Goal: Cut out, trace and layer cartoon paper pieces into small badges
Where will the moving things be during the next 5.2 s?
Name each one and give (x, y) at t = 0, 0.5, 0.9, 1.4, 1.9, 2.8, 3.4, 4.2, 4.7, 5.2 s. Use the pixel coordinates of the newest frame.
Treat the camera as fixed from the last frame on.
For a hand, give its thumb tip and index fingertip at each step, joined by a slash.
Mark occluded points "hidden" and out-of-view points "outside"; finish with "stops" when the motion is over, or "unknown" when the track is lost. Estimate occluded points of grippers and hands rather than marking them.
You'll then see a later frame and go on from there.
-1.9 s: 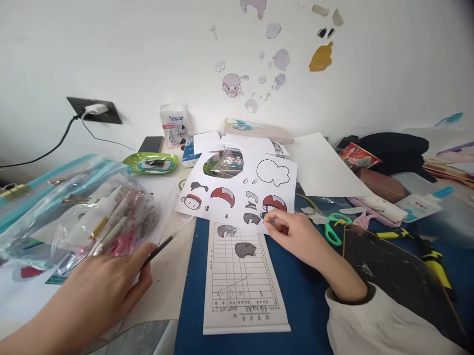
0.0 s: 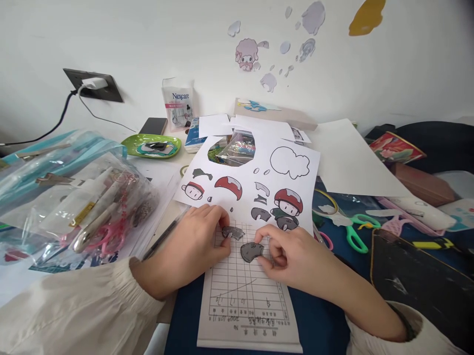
mottled gray paper cutout: (233, 233) (232, 232) (233, 232) (233, 232) (233, 232) (232, 232) (232, 231) (232, 231) (233, 230) (250, 245)
left hand: (223, 238)/(225, 231) (223, 237)/(225, 232) (224, 238)/(226, 231) (224, 238)/(226, 232) (224, 237)/(226, 231) (225, 238)/(228, 230) (225, 237)/(227, 229) (225, 237)/(226, 228) (224, 237)/(226, 228) (241, 250)/(240, 248)

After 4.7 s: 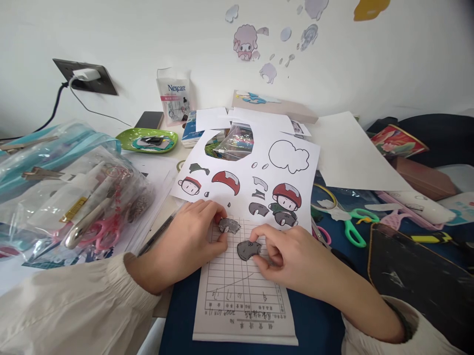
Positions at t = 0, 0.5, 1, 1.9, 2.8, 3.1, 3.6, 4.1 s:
dark gray paper cutout: (249, 249) (253, 245) (250, 245) (257, 234) (276, 214) (274, 216) (270, 222) (293, 219)
mottled gray paper cutout: (230, 226) (247, 240) (248, 240) (228, 225) stops
left hand: (221, 233)/(223, 223) (237, 245)/(236, 244) (234, 240)/(233, 248) (209, 216)/(215, 221) (211, 219)/(214, 228) stops
right hand: (264, 252)/(252, 242) (261, 243)/(255, 235) (257, 250)/(251, 231) (265, 237)/(260, 229) (278, 219)/(278, 211) (275, 223)/(277, 215) (275, 226)/(275, 218) (298, 225)/(290, 215)

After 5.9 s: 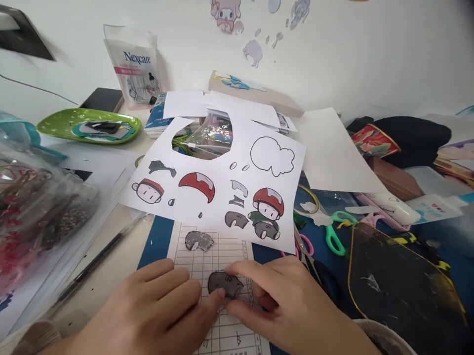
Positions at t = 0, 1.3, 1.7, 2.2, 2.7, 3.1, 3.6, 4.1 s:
black pen with clear barrel: (102, 254) (102, 254) (102, 254) (104, 258) outside outside outside (281, 264)
dark gray paper cutout: (225, 285) (224, 285) (214, 297) (213, 299) (213, 299) (213, 299) (196, 299) (198, 281)
left hand: (203, 306)/(220, 303) (205, 313)/(222, 301) (203, 321)/(204, 327) (39, 304)/(58, 309) unknown
right hand: (227, 303)/(226, 280) (255, 277)/(238, 286) (247, 277)/(234, 289) (203, 251)/(197, 265) unknown

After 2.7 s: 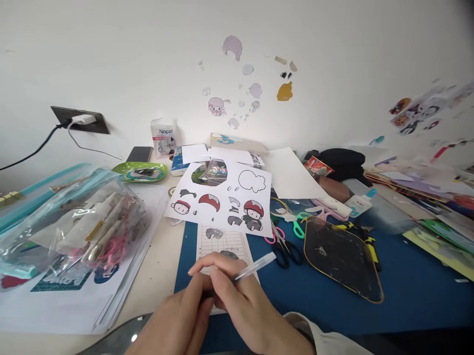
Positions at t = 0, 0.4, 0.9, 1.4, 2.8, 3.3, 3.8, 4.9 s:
black pen with clear barrel: (246, 271) (307, 281) (280, 276) (262, 235) stops
dark gray paper cutout: (229, 255) (229, 255) (219, 258) (218, 255) (222, 261) stops
left hand: (214, 295)/(226, 294) (241, 309)/(233, 277) (215, 272)/(222, 272) (209, 269)/(218, 263) (210, 302)/(222, 267) (209, 298)/(220, 264) (209, 295)/(221, 265) (210, 294)/(220, 265)
right hand: (208, 266)/(189, 281) (284, 256)/(252, 260) (247, 249)/(241, 259) (222, 228)/(231, 242) (229, 233)/(241, 241) stops

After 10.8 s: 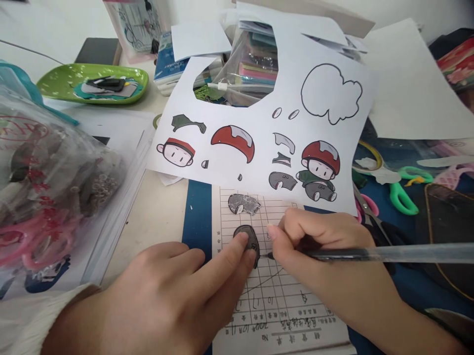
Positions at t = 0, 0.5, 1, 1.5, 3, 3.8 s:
black pen with clear barrel: (370, 254) outside (377, 191) (381, 175) (450, 181) outside
dark gray paper cutout: hidden (247, 245) (241, 237) stops
printed mushroom cartoon sheet: (264, 119) (264, 119) (264, 119) (237, 125) (280, 86) (262, 92)
right hand: (279, 225)/(322, 258) (325, 170)/(340, 202) (360, 157)/(388, 171) (341, 151)/(368, 159) (389, 140)/(422, 151) (472, 117)/(437, 148)

